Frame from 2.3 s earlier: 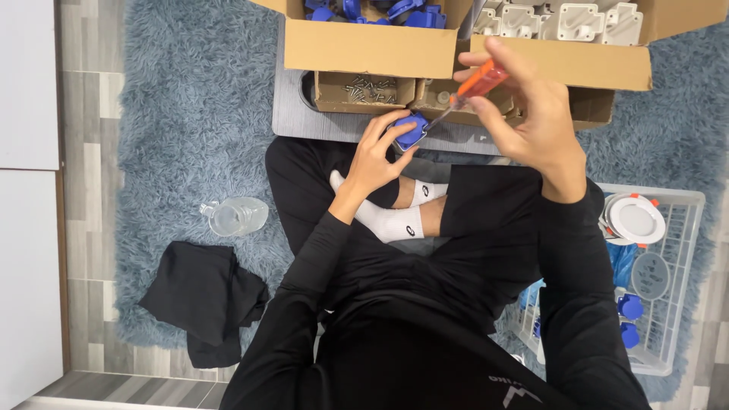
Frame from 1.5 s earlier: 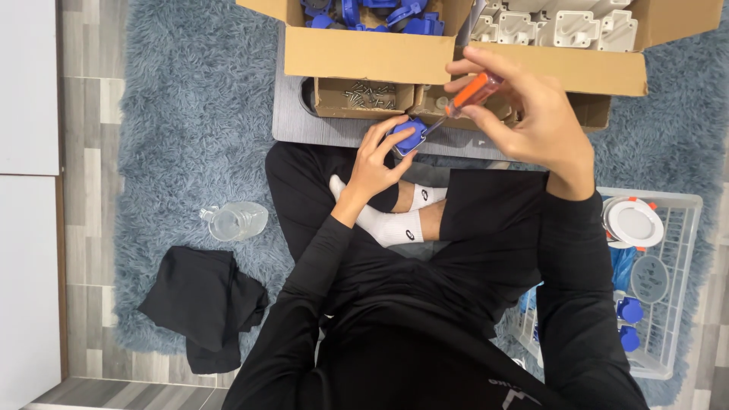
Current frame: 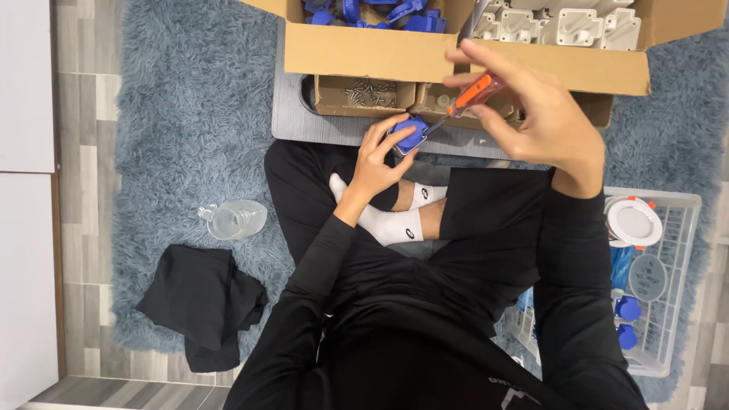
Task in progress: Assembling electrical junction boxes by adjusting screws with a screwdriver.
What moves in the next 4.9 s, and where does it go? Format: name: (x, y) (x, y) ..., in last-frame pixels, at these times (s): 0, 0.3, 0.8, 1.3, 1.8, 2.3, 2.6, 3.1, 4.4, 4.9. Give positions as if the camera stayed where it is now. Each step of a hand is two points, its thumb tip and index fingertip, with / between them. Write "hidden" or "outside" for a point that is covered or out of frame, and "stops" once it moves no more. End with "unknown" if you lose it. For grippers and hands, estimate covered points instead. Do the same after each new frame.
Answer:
orange-handled screwdriver: (458, 105) (455, 99) (454, 110) (454, 101) (453, 103) (450, 110) (452, 104) (455, 109) (452, 109) (482, 93)
right hand: (480, 114)/(466, 44) (443, 95)/(464, 40) (471, 118)/(455, 51) (428, 91)/(460, 40) (450, 106)/(454, 51) (456, 124)/(442, 57) (448, 109)/(449, 57) (467, 120)/(448, 52) (443, 111)/(456, 62) (490, 86)/(550, 33)

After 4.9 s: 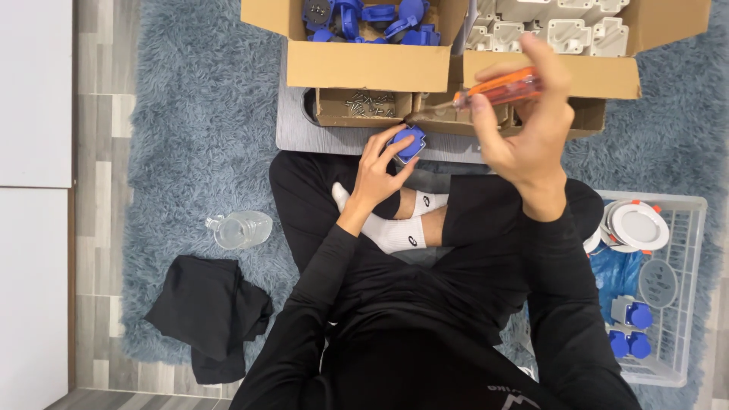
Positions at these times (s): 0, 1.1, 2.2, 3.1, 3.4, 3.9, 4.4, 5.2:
orange-handled screwdriver: (469, 98) (445, 94) (484, 98) (487, 105) (496, 109) (502, 102) (464, 108) (458, 109)
small metal screw: hidden hidden (381, 98) (387, 111) (397, 131) (431, 133) (424, 140) (424, 141)
left hand: (414, 159)/(412, 138) (412, 150)/(392, 127) (372, 99)/(378, 96) (381, 111)/(388, 108) (391, 137)/(401, 127) (422, 163)/(419, 134) (418, 160)/(415, 143) (416, 159)/(414, 145)
right hand: (478, 92)/(527, 38) (460, 97)/(488, 76) (530, 95)/(560, 80) (530, 100)/(563, 80) (529, 105)/(581, 65) (523, 91)/(572, 54) (480, 112)/(495, 51) (477, 118)/(467, 54)

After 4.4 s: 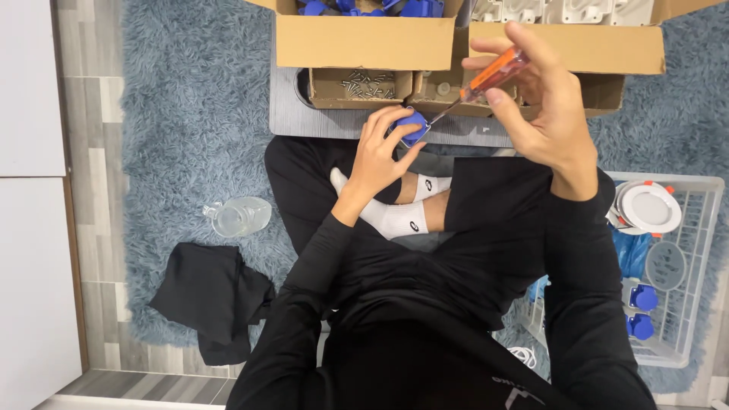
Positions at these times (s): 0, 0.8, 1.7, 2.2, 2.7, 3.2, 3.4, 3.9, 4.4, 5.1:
right hand: (489, 95)/(508, 26) (486, 102)/(476, 30) (473, 96)/(475, 23) (471, 93)/(473, 33) (451, 81)/(479, 27) (488, 109)/(475, 29) (465, 96)/(473, 23) (480, 106)/(466, 29) (448, 71)/(479, 23) (441, 79)/(475, 25)

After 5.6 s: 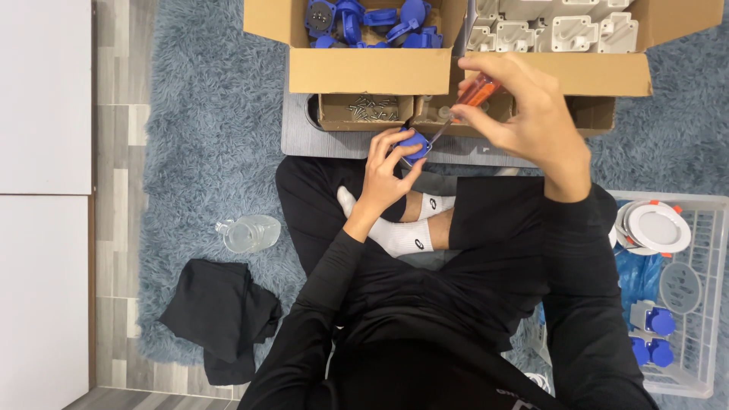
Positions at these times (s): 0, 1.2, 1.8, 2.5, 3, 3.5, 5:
orange-handled screwdriver: (461, 107) (466, 101) (411, 107) (451, 114) (462, 117) (470, 164) (470, 205)
small metal screw: hidden hidden hidden hidden (373, 98) (371, 140) (384, 197)
left hand: (422, 161)/(419, 147) (423, 161)/(420, 147) (420, 159)/(428, 152) (377, 113)/(364, 84) (371, 103)/(374, 96) (365, 147)/(361, 138) (384, 200)/(378, 193)
right hand: (455, 109)/(462, 58) (478, 88)/(525, 43) (408, 114)/(430, 96) (477, 119)/(511, 109) (490, 123)/(522, 115) (508, 173)/(533, 165) (502, 207)/(526, 196)

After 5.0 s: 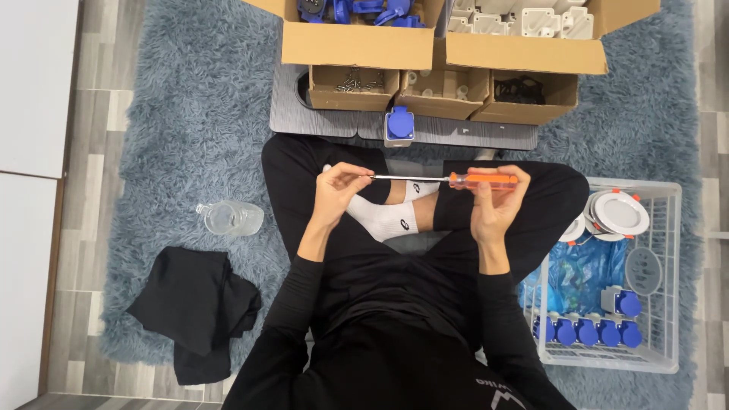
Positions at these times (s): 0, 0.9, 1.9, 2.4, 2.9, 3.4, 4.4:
orange-handled screwdriver: (453, 180) (375, 157) (344, 94) (352, 84) (361, 82) (376, 79) (381, 88)
small metal screw: (371, 177) hidden (375, 128) (379, 118) (385, 110) hidden hidden
left hand: (372, 179)/(366, 172) (390, 165)/(373, 126) (353, 92)/(311, 50) (361, 84)/(325, 43) (365, 78)/(337, 53) (388, 75)/(366, 58) (373, 68)/(380, 36)
right hand: (483, 179)/(504, 169) (400, 156)/(405, 139) (384, 143)/(389, 133) (388, 145)/(392, 133) stops

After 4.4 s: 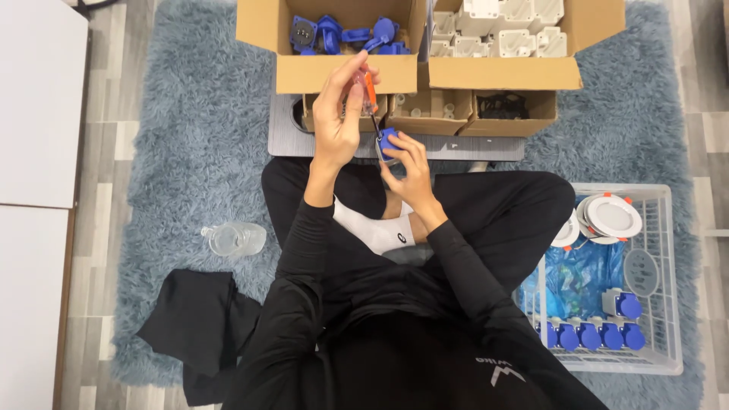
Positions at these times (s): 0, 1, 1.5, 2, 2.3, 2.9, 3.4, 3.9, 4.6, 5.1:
left hand: (362, 87)/(366, 58) (367, 94)/(368, 63) (364, 94)/(370, 64) (366, 94)/(367, 62) (376, 96)/(372, 64) (365, 93)/(371, 64) (372, 97)/(371, 65) (382, 100)/(373, 68) (369, 96)/(371, 67) (369, 97)/(372, 67)

